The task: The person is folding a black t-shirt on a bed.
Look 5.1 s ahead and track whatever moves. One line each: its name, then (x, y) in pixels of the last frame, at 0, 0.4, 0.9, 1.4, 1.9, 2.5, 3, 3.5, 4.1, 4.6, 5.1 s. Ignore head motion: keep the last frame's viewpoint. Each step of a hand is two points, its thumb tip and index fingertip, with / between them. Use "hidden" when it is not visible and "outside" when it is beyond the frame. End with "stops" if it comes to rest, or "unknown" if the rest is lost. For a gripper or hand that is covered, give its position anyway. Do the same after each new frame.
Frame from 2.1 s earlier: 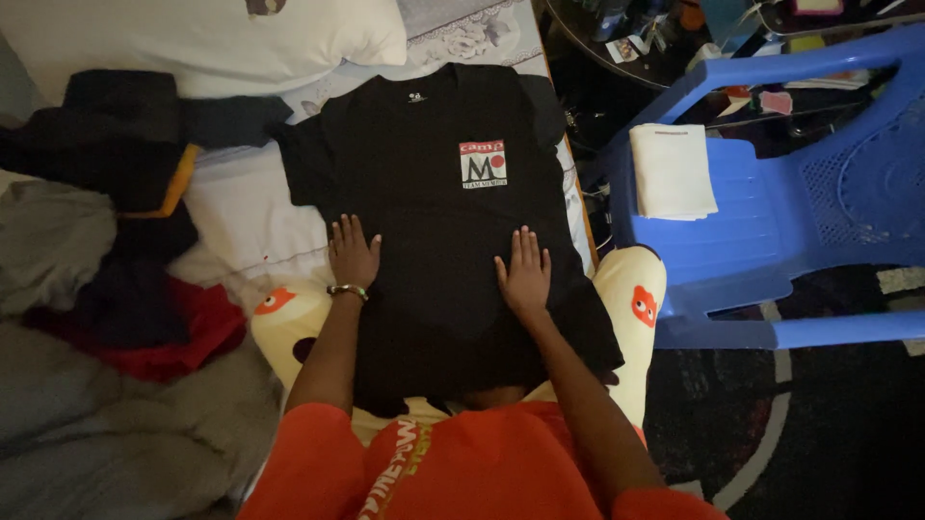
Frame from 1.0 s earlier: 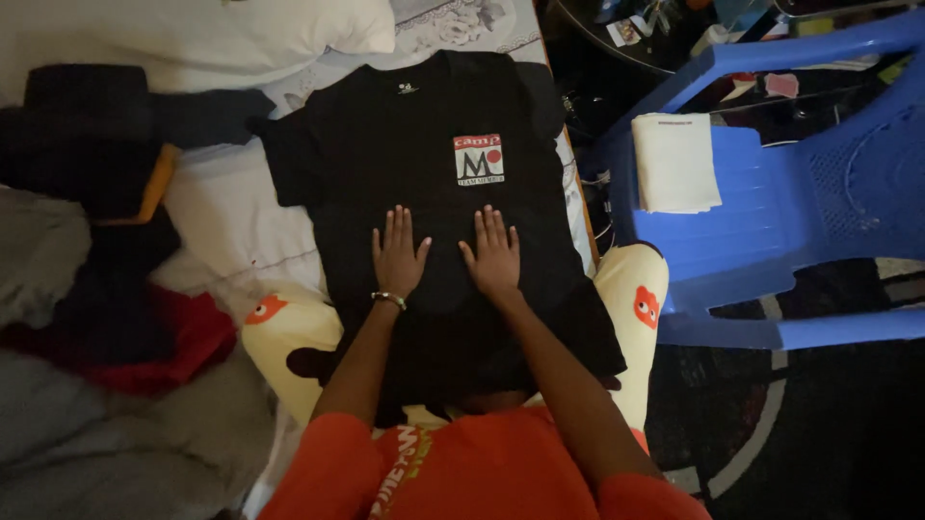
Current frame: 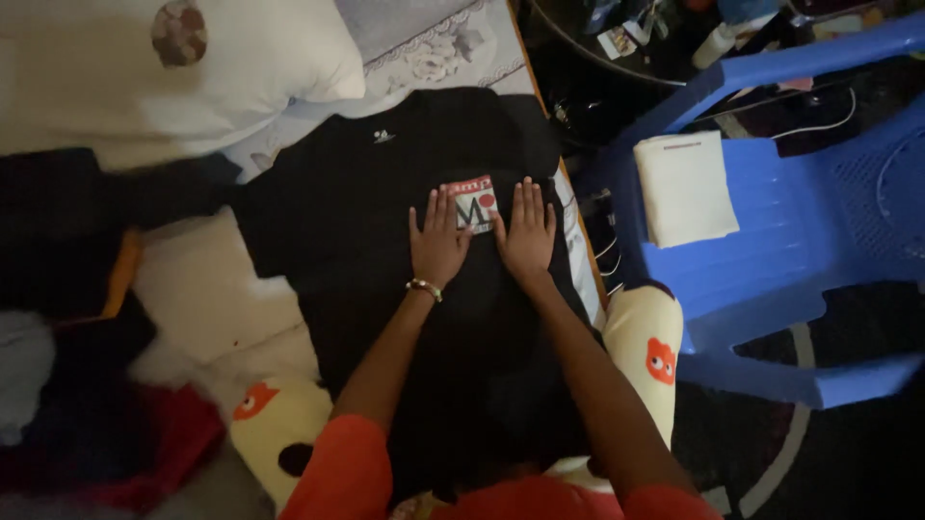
left hand: (470, 224)/(444, 193) (491, 180)/(468, 141) (493, 154)/(470, 114) (490, 155)/(489, 118) (490, 152)/(488, 114) (490, 151)/(487, 114) (489, 150)/(487, 113) (484, 164)/(485, 123) (486, 152)/(488, 112) (480, 93)/(472, 101) (496, 101)/(487, 98)
right hand: (495, 213)/(520, 183) (515, 164)/(546, 145) (550, 143)/(552, 147) (571, 122)/(565, 117) (556, 127)/(554, 118) (556, 140)/(552, 140) (543, 134)/(544, 117) (468, 177)/(462, 151) (487, 196)/(492, 176) (474, 194)/(473, 167) (453, 222)/(453, 196)

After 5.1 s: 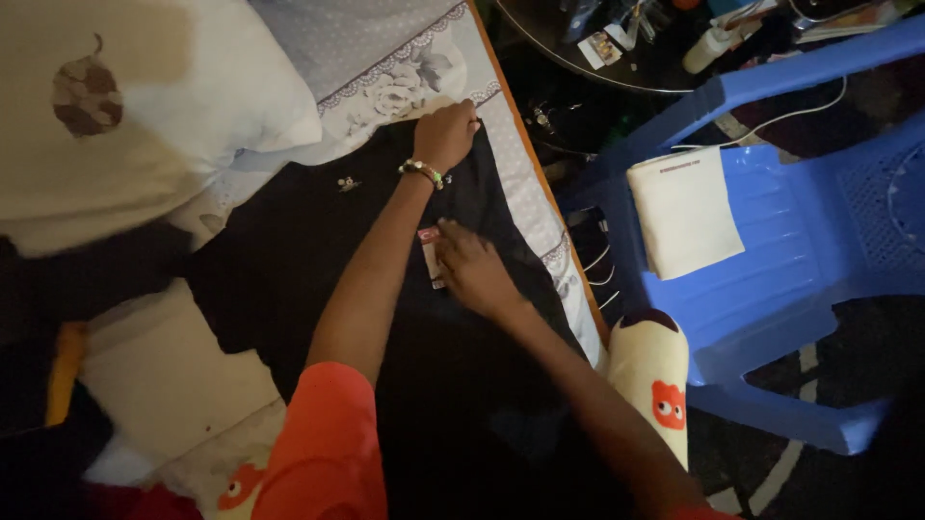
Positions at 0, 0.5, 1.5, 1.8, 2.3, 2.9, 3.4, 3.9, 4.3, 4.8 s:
left hand: (478, 125)/(468, 122) (463, 141)/(482, 111) (459, 130)/(458, 125) (461, 131)/(454, 127) (466, 174)/(464, 142) (473, 230)/(459, 191) (444, 331)/(420, 296) (446, 354)/(423, 321) (444, 359)/(422, 326) (443, 378)/(423, 343)
right hand: (440, 269)/(438, 240) (466, 212)/(460, 189) (440, 217)/(456, 173) (437, 229)/(447, 186) (465, 175)/(470, 136) (458, 289)/(464, 255) (502, 300)/(523, 268) (515, 315)/(545, 285) (520, 318)/(560, 286) (534, 352)/(570, 312)

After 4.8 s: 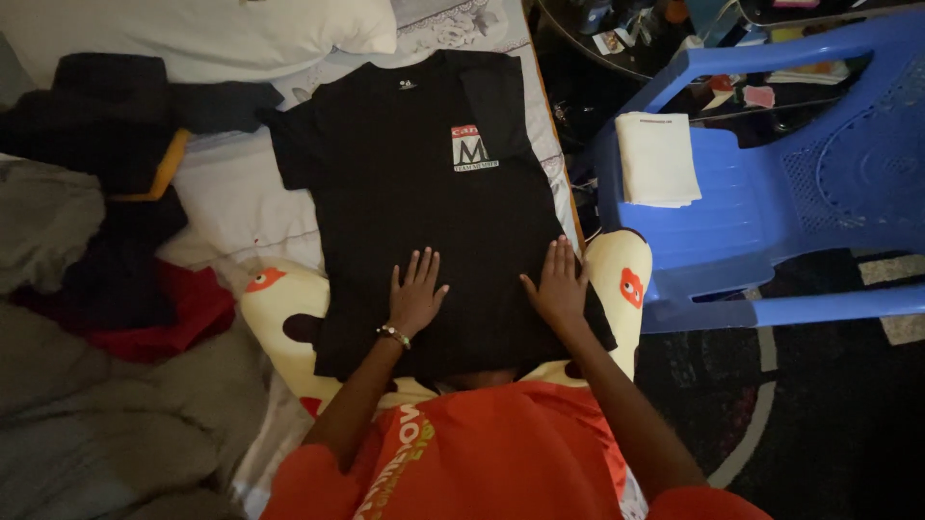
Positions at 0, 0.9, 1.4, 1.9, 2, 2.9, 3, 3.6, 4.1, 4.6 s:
left hand: (445, 285)/(434, 252) (443, 309)/(432, 269) (417, 335)/(409, 300) (397, 347)/(388, 318) (398, 347)/(388, 318) (395, 365)/(390, 323) (394, 370)/(389, 325) (375, 374)/(380, 332) (351, 380)/(374, 338) (337, 362)/(359, 331)
right hand: (524, 275)/(557, 241) (564, 288)/(600, 257) (564, 288)/(600, 257) (567, 286)/(601, 256) (566, 286)/(600, 255) (556, 307)/(567, 264) (555, 313)/(562, 271) (567, 352)/(562, 305) (598, 345)/(577, 316) (597, 334)/(584, 308)

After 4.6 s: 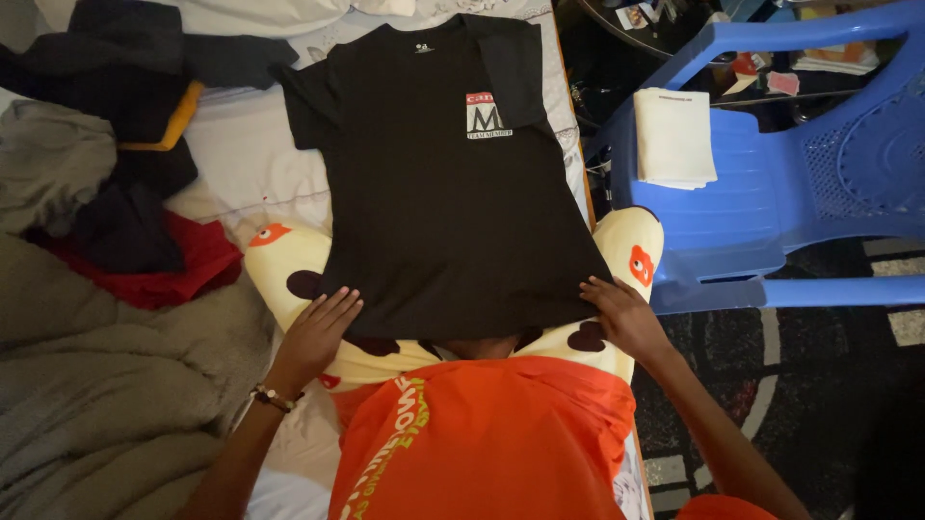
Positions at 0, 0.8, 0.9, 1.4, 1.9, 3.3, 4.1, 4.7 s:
left hand: (334, 330)/(358, 301) (304, 325)/(321, 311) (302, 327)/(318, 315) (301, 348)/(306, 345) (351, 288)/(357, 279) (454, 249)/(450, 222) stops
right hand: (595, 317)/(583, 291) (622, 314)/(602, 295) (621, 318)/(601, 300) (621, 333)/(610, 328) (577, 284)/(578, 285) (457, 247)/(461, 219) stops

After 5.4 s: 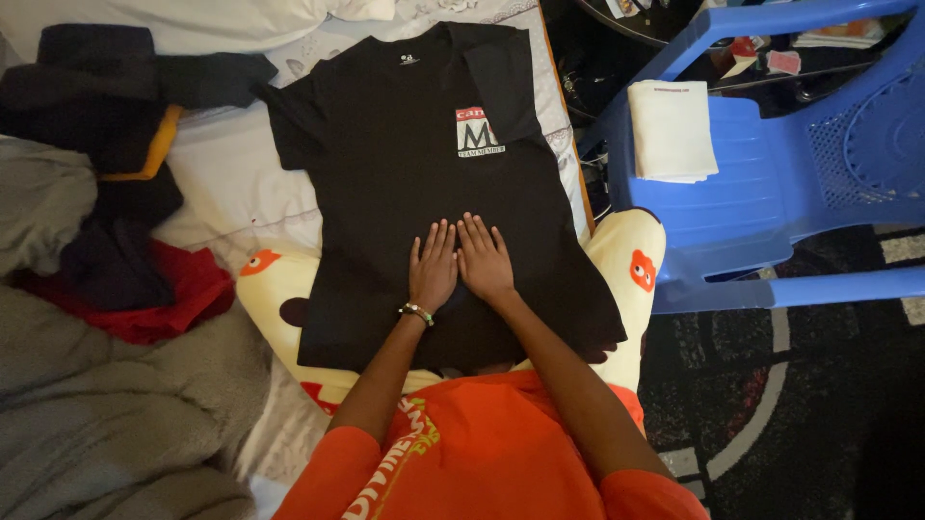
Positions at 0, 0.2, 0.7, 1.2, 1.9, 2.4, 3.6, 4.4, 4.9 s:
black t-shirt with chest logo: (439, 205) (439, 205) (439, 205) (439, 205) (439, 205) (439, 205) (426, 203) (418, 186) (416, 182)
left hand: (456, 253)/(451, 226) (456, 253)/(451, 226) (456, 253)/(450, 225) (455, 253)/(450, 224) (451, 242)/(445, 214) (407, 193)/(393, 165) (300, 132)/(281, 140) (263, 123)/(269, 121) (258, 122)/(262, 118)
right hand: (459, 251)/(462, 222) (459, 251)/(462, 221) (459, 251)/(462, 221) (459, 250)/(461, 220) (454, 243)/(457, 214) (411, 210)/(415, 178) (342, 138)/(352, 106) (302, 105)/(301, 81) (296, 85)/(291, 79)

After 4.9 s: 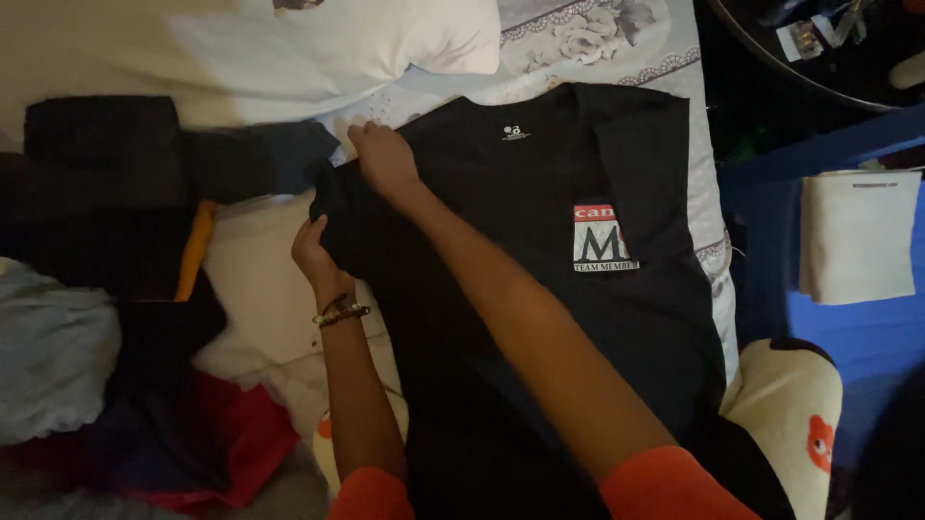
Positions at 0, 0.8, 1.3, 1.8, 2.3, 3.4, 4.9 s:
left hand: (322, 213)/(327, 205) (429, 203)/(416, 174) (399, 195)/(391, 175) (427, 202)/(391, 168) (425, 202)/(391, 168) (419, 197)/(386, 165) (498, 278)/(468, 244)
right hand: (361, 145)/(355, 134) (406, 127)/(404, 143) (414, 142)/(421, 133) (417, 156)/(429, 122) (418, 188)/(444, 125) (426, 225)/(434, 190) (499, 363)/(516, 326)

